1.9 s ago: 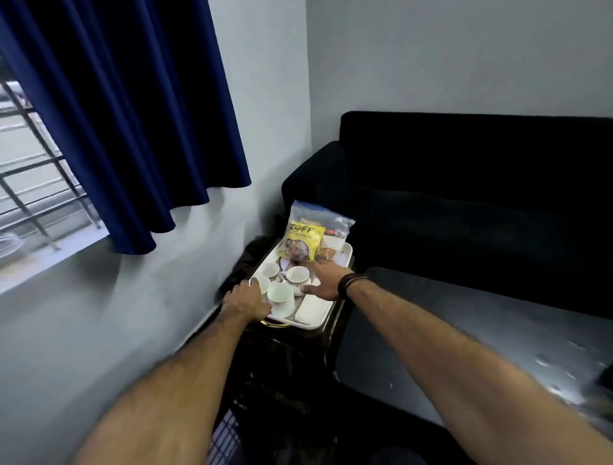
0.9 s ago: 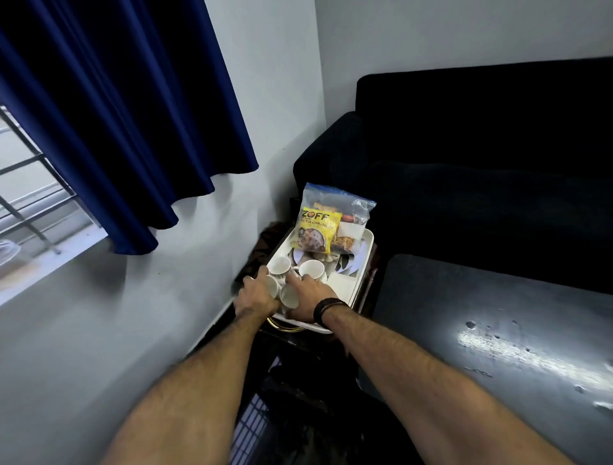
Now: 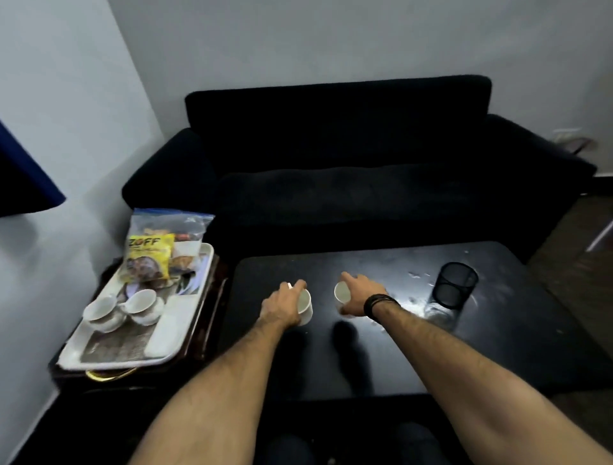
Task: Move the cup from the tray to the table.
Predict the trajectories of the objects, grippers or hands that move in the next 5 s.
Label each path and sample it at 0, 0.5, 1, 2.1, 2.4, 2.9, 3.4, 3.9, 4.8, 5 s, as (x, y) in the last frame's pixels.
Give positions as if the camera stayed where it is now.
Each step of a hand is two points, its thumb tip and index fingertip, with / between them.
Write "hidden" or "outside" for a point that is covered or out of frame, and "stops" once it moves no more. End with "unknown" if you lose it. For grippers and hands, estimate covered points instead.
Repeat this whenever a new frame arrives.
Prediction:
plain white mug: (303, 305) (338, 315) (338, 310) (330, 307) stops
plain white mug: (343, 295) (360, 311) (362, 305) (368, 308) stops
patterned white teacup: (103, 314) (103, 314) (103, 314) (103, 314) (103, 314) (104, 309) (107, 301) (222, 260) (332, 272) (329, 271)
patterned white teacup: (144, 307) (144, 307) (144, 307) (144, 307) (144, 307) (138, 307) (142, 287) (285, 233) (354, 272) (354, 273)
left hand: (302, 317)/(302, 289) (332, 326)/(340, 301) (336, 319)/(341, 293) (307, 305)/(291, 267) (204, 304)/(189, 278) (113, 317)/(77, 306) (117, 305)/(100, 294) (227, 266)/(221, 249) (336, 276)/(332, 266) (341, 277)/(323, 266)
right hand: (339, 309)/(343, 283) (358, 317)/(358, 295) (363, 313)/(360, 288) (340, 296)/(340, 256) (243, 309)/(244, 273) (137, 325)/(135, 292) (138, 301)/(140, 272) (273, 241)/(291, 223) (345, 277)/(360, 263) (345, 278)/(362, 264)

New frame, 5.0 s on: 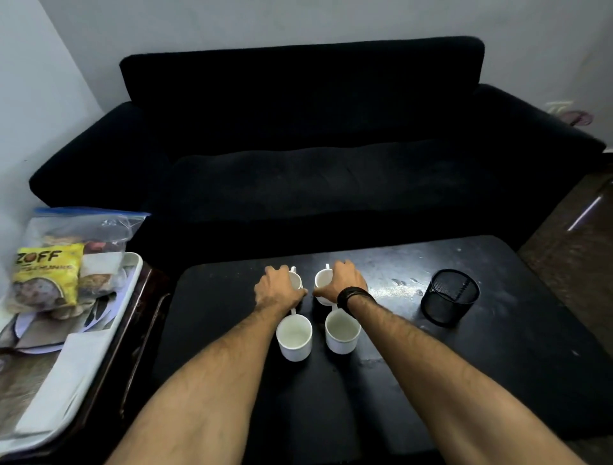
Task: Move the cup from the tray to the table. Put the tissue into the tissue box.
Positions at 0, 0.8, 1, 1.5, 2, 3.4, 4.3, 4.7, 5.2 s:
patterned white teacup: (294, 283) (293, 285) (284, 290) stops
folded white tissue: (65, 381) (65, 381) (65, 381) (65, 381) (63, 379) (351, 318) (453, 370) (489, 364) (494, 360)
folded white tissue: hidden hidden hidden hidden hidden hidden (399, 363) (408, 352) (408, 352)
left hand: (307, 292)/(286, 277) (306, 294)/(278, 281) (306, 284)/(266, 279) (146, 311)/(104, 302) (34, 403)/(13, 405) (338, 321)/(351, 320) (432, 383)/(432, 376) (406, 312)/(430, 348) (431, 352)/(430, 345)
right hand: (313, 293)/(335, 272) (313, 295)/(335, 272) (311, 280)/(338, 262) (192, 295)/(218, 267) (67, 385)/(100, 354) (381, 325)/(377, 305) (450, 386)/(443, 369) (481, 354)/(471, 346) (480, 329)/(477, 334)

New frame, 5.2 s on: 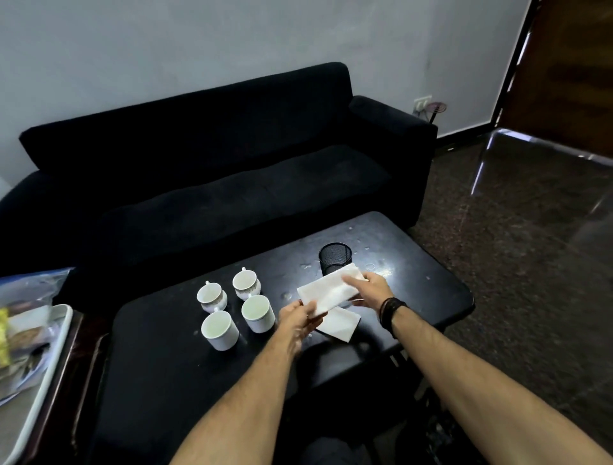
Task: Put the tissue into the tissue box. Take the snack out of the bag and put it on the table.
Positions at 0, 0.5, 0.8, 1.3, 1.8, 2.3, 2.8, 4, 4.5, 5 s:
folded white tissue: (330, 289) (341, 233) (336, 245) (333, 248) stops
folded white tissue: (338, 323) (338, 323) (338, 323) (338, 323) (329, 315) (347, 260) (342, 239) (333, 251) stops
left hand: (317, 305)/(317, 300) (321, 323)/(311, 303) (320, 329)/(308, 308) (319, 329)/(303, 312) (319, 331)/(303, 315) (322, 330)/(299, 307) (321, 328)/(301, 307) (320, 329)/(301, 308) (320, 328)/(301, 308) (238, 319)/(224, 291)
right hand: (343, 277)/(347, 282) (359, 225)/(354, 223) (349, 231)/(343, 231) (334, 238)/(349, 215) (333, 306)/(348, 305) (354, 257)/(356, 246) (349, 227)/(338, 213) (321, 231)/(318, 214) (319, 226)/(320, 208) (235, 265)/(239, 246)

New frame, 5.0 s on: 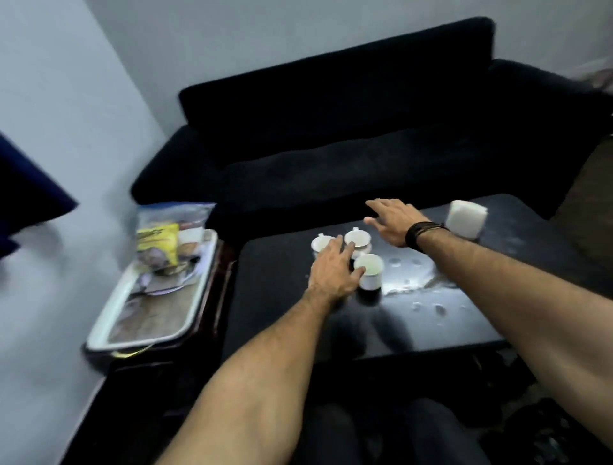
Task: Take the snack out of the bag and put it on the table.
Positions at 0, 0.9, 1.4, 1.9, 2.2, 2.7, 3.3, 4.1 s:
clear zip bag with blue seal: (172, 235) (172, 235) (189, 234) (202, 175) (263, 215) (250, 277) (252, 286) (259, 290)
yellow ZOFF snack packet: (157, 245) (157, 245) (152, 249) (170, 206) (232, 238) (225, 290) (230, 300) (233, 315)
left hand: (362, 268)/(350, 242) (187, 293)/(174, 281) (190, 292)/(176, 280) (190, 296)/(176, 281) (195, 265)/(184, 260) (230, 234)/(219, 254) (227, 266)/(227, 270) (234, 276)/(237, 286)
right hand: (366, 218)/(369, 202) (179, 266)/(188, 249) (165, 235)/(195, 236) (204, 186)/(201, 188) (256, 229)/(258, 234) (246, 302)/(248, 303) (260, 320)/(262, 305) (245, 276)/(245, 284)

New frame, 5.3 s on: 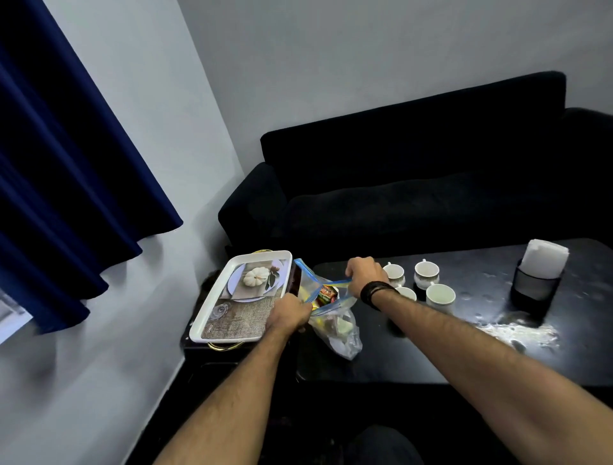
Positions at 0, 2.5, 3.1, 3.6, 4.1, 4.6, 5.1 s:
clear zip bag with blue seal: (330, 309) (332, 286) (314, 265) (265, 276) (276, 282) (293, 280) (313, 274)
yellow ZOFF snack packet: (321, 318) (321, 279) (318, 248) (358, 251) (345, 310) stops
green snack packet: hidden hidden hidden (358, 275) (370, 292) hidden hidden
orange and dark red snack packet: hidden hidden (312, 295) (258, 293) (267, 296) (284, 292) (304, 286)
left hand: (309, 306)/(306, 320) (320, 305)/(334, 320) (297, 298)/(298, 295) (257, 306)/(254, 300) (263, 308)/(261, 305) (278, 307)/(277, 302) (293, 289)/(292, 289)
right hand: (354, 283)/(348, 276) (349, 253)/(351, 254) (336, 247)/(336, 243) (369, 248)/(380, 251) (356, 304)/(370, 300) (337, 246)/(343, 265) (316, 283)/(312, 279)

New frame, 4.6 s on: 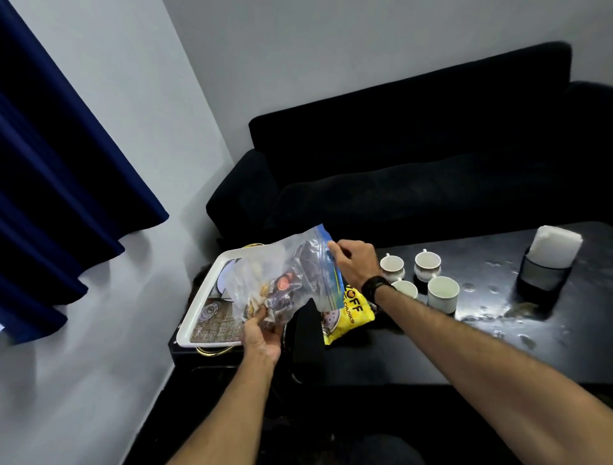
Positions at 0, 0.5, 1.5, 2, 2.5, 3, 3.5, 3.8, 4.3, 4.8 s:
clear zip bag with blue seal: (285, 278) (307, 271) (236, 296) stops
yellow ZOFF snack packet: (347, 314) (347, 314) (347, 314) (334, 297) (321, 299) (315, 302) (324, 313) stops
green snack packet: hidden hidden (369, 293) (369, 293) (369, 293) (369, 293) (369, 293) (369, 293) (354, 295) (350, 279)
orange and dark red snack packet: (275, 292) (296, 287) (351, 328) (355, 334) (351, 324) (345, 282) (327, 276) stops
left hand: (269, 308)/(267, 304) (284, 291)/(284, 289) (281, 308)/(276, 324) (354, 312)/(343, 295) (324, 317)/(318, 306) (323, 314)/(308, 300) (338, 319)/(318, 308) (341, 318)/(320, 306) (342, 324)/(319, 309) (341, 325)/(317, 310)
right hand: (331, 241)/(339, 262) (309, 282)/(304, 278) (364, 335)/(362, 313) (369, 335)/(358, 311) (348, 332)/(361, 314) (342, 282)/(359, 279) (323, 274)/(338, 263) (321, 286)/(320, 271) (355, 303)/(357, 276) (354, 281)/(359, 263)

